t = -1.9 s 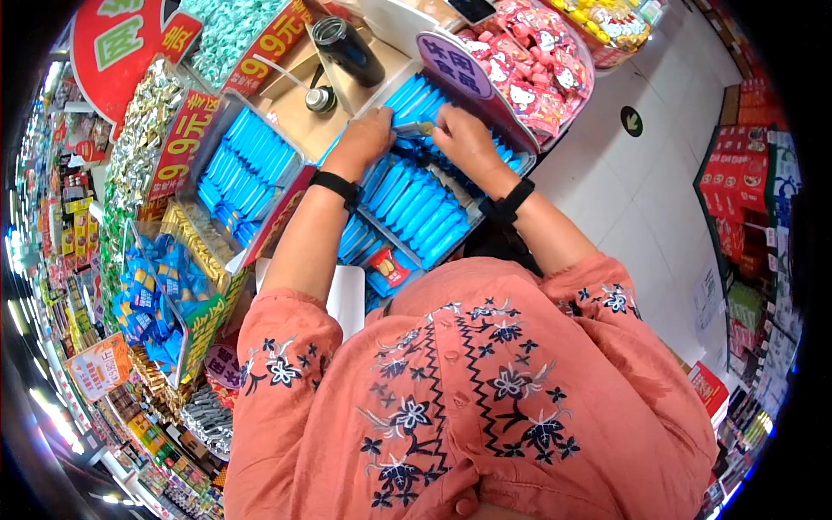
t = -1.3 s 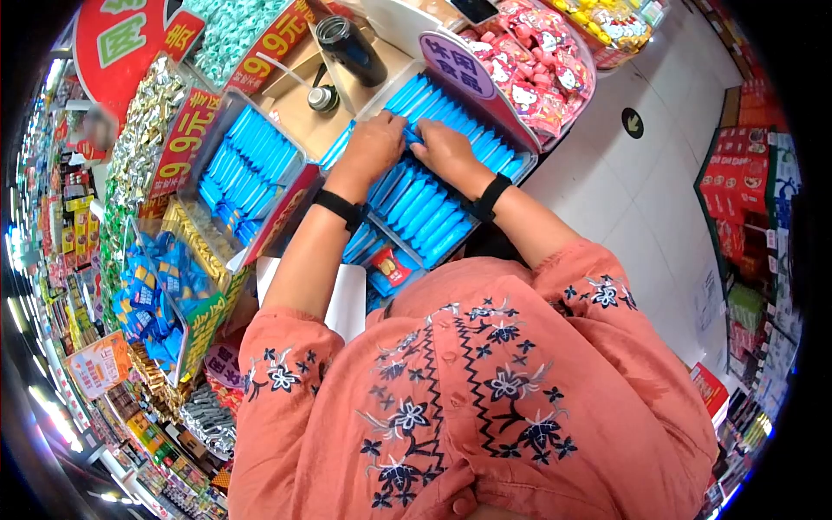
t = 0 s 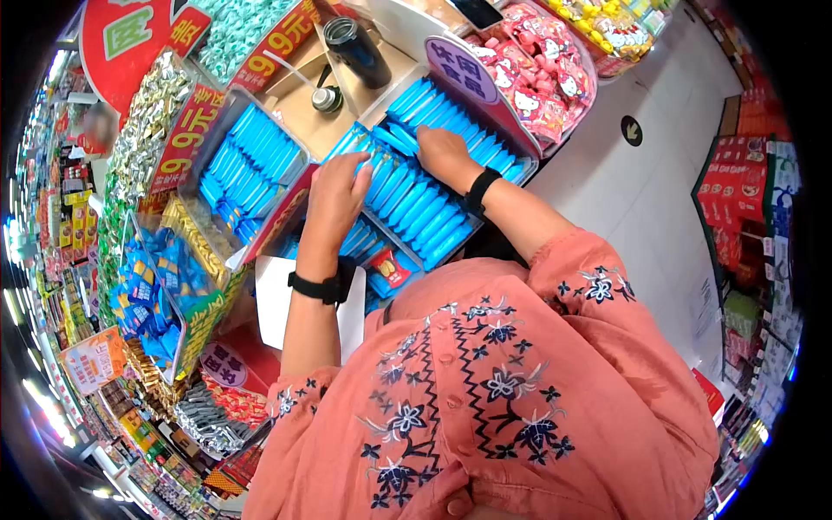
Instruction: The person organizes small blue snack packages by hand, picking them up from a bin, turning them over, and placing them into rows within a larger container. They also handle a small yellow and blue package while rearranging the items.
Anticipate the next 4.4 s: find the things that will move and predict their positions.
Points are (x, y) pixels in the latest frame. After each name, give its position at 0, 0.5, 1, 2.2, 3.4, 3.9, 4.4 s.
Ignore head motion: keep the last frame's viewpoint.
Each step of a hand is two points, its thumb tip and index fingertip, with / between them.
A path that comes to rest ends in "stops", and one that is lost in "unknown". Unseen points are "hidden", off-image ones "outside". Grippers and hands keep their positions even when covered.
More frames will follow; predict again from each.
blue snack packet with white and yellow label: hidden hidden hidden hidden (357, 160) (401, 174) (441, 165)
blue snack packet with white and yellow label: hidden hidden hidden hidden (371, 177) (410, 192) (451, 187)
left hand: (371, 171)/(367, 158) (343, 220)/(337, 206) (315, 221)/(311, 209) (291, 170)/(282, 153) (335, 157)/(355, 152) (391, 184)/(390, 166) (438, 164)/(430, 136)
right hand: (425, 146)/(426, 140) (417, 144)/(416, 145) (408, 145)/(406, 146) (434, 141)/(429, 141) (384, 137)/(374, 125) (427, 161)/(419, 147) (450, 178)/(455, 178)

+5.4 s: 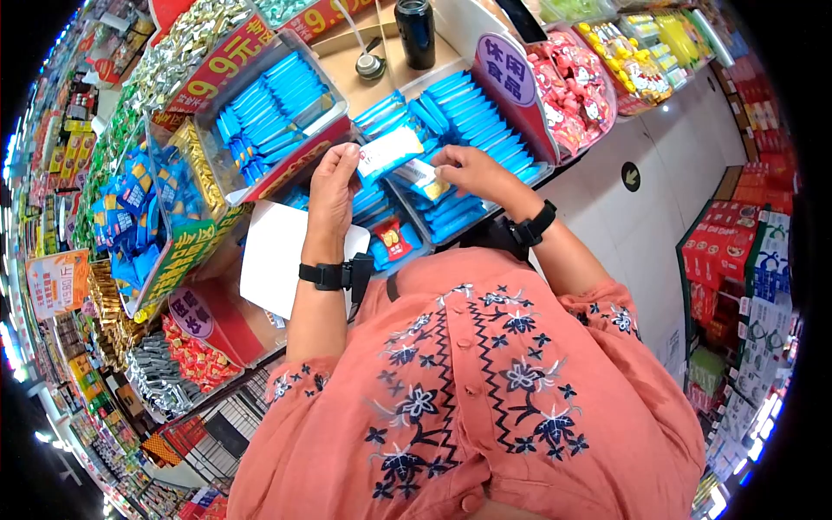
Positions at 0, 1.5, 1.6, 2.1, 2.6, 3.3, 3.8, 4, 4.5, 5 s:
blue snack packet with white and yellow label: (389, 152) (447, 114) (446, 96) (448, 71) stops
blue snack packet with white and yellow label: (422, 179) (427, 178) (427, 178) (427, 178) (427, 178) (427, 178) (422, 177) (429, 183) (394, 131) (402, 103)
left hand: (351, 148)/(359, 149) (437, 118)/(431, 120) (433, 103)/(429, 106) (441, 75)/(434, 76) (440, 76)/(431, 65) (378, 121)/(364, 121) (403, 169)/(384, 168) (404, 169)/(396, 177) (351, 136)/(362, 138) (361, 118)/(371, 122)
right hand: (436, 169)/(433, 166) (476, 106)/(469, 99) (485, 100)/(477, 95) (496, 103)/(487, 107) (492, 107)/(485, 112) (466, 111)/(460, 119) (431, 157)/(431, 163) (431, 155)/(427, 162) (425, 94)/(418, 104) (427, 87)/(421, 98)

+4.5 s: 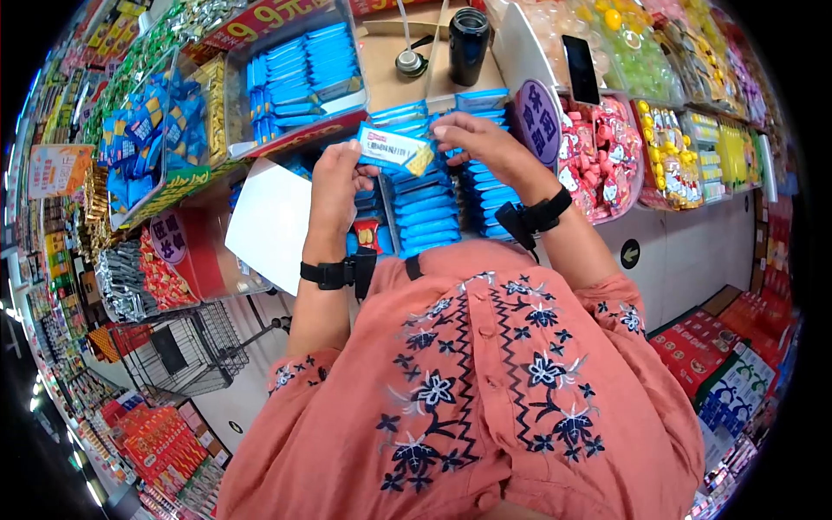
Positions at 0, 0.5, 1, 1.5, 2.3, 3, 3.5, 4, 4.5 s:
blue snack packet with white and yellow label: (395, 151) (411, 130) (420, 127) (436, 128) (473, 187) (504, 100) (504, 101) (499, 101) (488, 99)
left hand: (353, 141)/(365, 144) (366, 131)/(377, 135) (389, 137)/(388, 130) (404, 156)/(400, 132) (464, 195)/(464, 167) (481, 110)/(483, 96) (484, 106)/(483, 88) (484, 110)/(482, 95) (337, 52)/(327, 49)
right hand: (439, 126)/(433, 129) (441, 123)/(434, 128) (455, 124)/(446, 123) (476, 140)/(464, 120) (469, 167)/(465, 166) (519, 127)/(502, 137) (509, 127)/(496, 132) (507, 119)/(501, 109) (490, 123)/(478, 127)

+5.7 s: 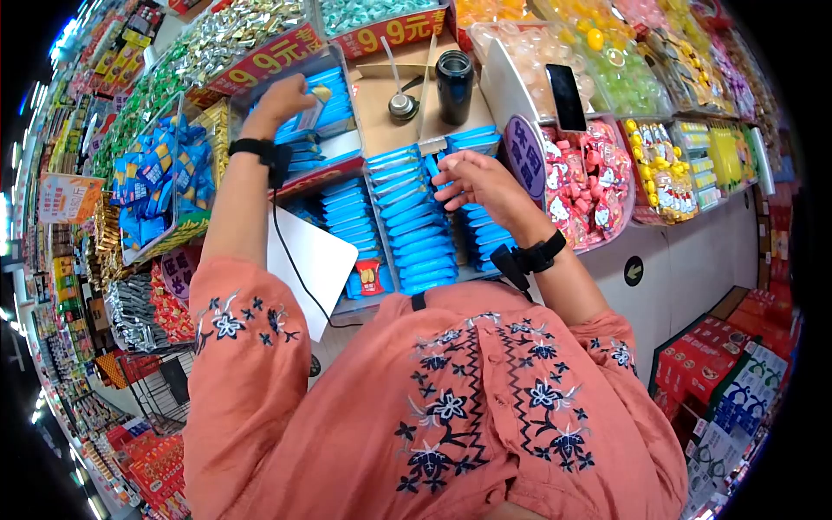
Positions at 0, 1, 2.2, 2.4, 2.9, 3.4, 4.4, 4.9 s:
blue snack packet with white and yellow label: (313, 107) (444, 157) (482, 149) (482, 148) hidden hidden hidden hidden
left hand: (311, 98)/(303, 92) (414, 156)/(418, 158) (465, 158)/(462, 147) (464, 155)/(463, 144) (383, 119)/(377, 115) (301, 165)/(308, 159) (313, 168)/(313, 172) (331, 163)/(327, 167)
right hand: (451, 158)/(442, 168) (471, 151)/(461, 149) (491, 179)/(499, 154) (487, 173)/(493, 152) (441, 164)/(435, 151) (333, 165)/(325, 155) (338, 164)/(333, 165) (344, 165)/(335, 163)

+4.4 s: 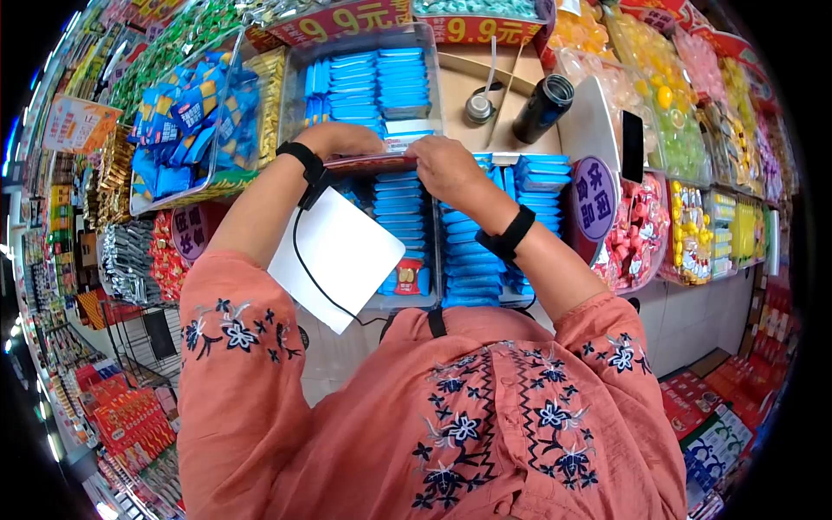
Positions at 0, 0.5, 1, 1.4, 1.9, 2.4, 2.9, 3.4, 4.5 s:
blue snack packet with white and yellow label: (400, 143) (409, 144) (420, 129) (474, 167) (523, 192) (541, 201) (538, 199) (555, 196) (558, 192)
left hand: (378, 149)/(373, 153) (399, 149)/(390, 152) (397, 130)/(398, 125) (462, 168)/(460, 149) (518, 195)/(514, 181) (535, 199)/(531, 188) (528, 199)/(527, 188) (544, 197)/(547, 184) (435, 100)/(427, 93)
right hand: (421, 158)/(414, 156) (426, 160)/(415, 154) (467, 126)/(461, 117) (503, 163)/(493, 151) (549, 196)/(541, 182) (565, 205)/(556, 195) (561, 215)/(559, 202) (558, 211)/(555, 202) (546, 213)/(536, 214)

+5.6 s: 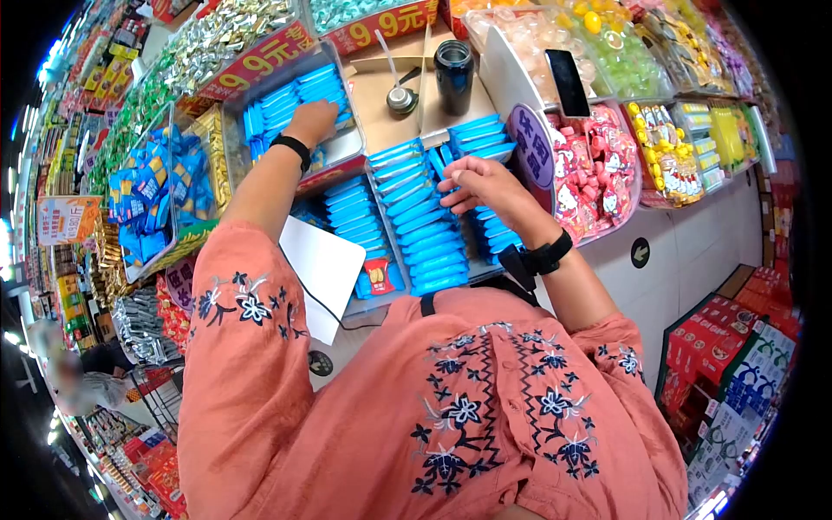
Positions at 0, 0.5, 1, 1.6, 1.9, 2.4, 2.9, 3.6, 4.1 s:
blue snack packet with white and yellow label: hidden (331, 121) (367, 152) (418, 186) (447, 186) (490, 177) (502, 164) (499, 160) (492, 164)
left hand: (328, 116)/(330, 114) (330, 120)/(324, 109) (352, 144)/(356, 138) (403, 179)/(403, 173) (438, 182)/(435, 174) (476, 184)/(467, 173) (491, 169)/(486, 156) (487, 173)/(485, 152) (354, 122)/(343, 120)
right hand: (453, 171)/(446, 176) (460, 177)/(452, 180) (431, 142)/(419, 143) (455, 165)/(441, 160) (485, 169)/(470, 163) (515, 201)/(511, 189) (503, 186)/(499, 170) (501, 182)/(498, 171) (481, 184)/(475, 190)

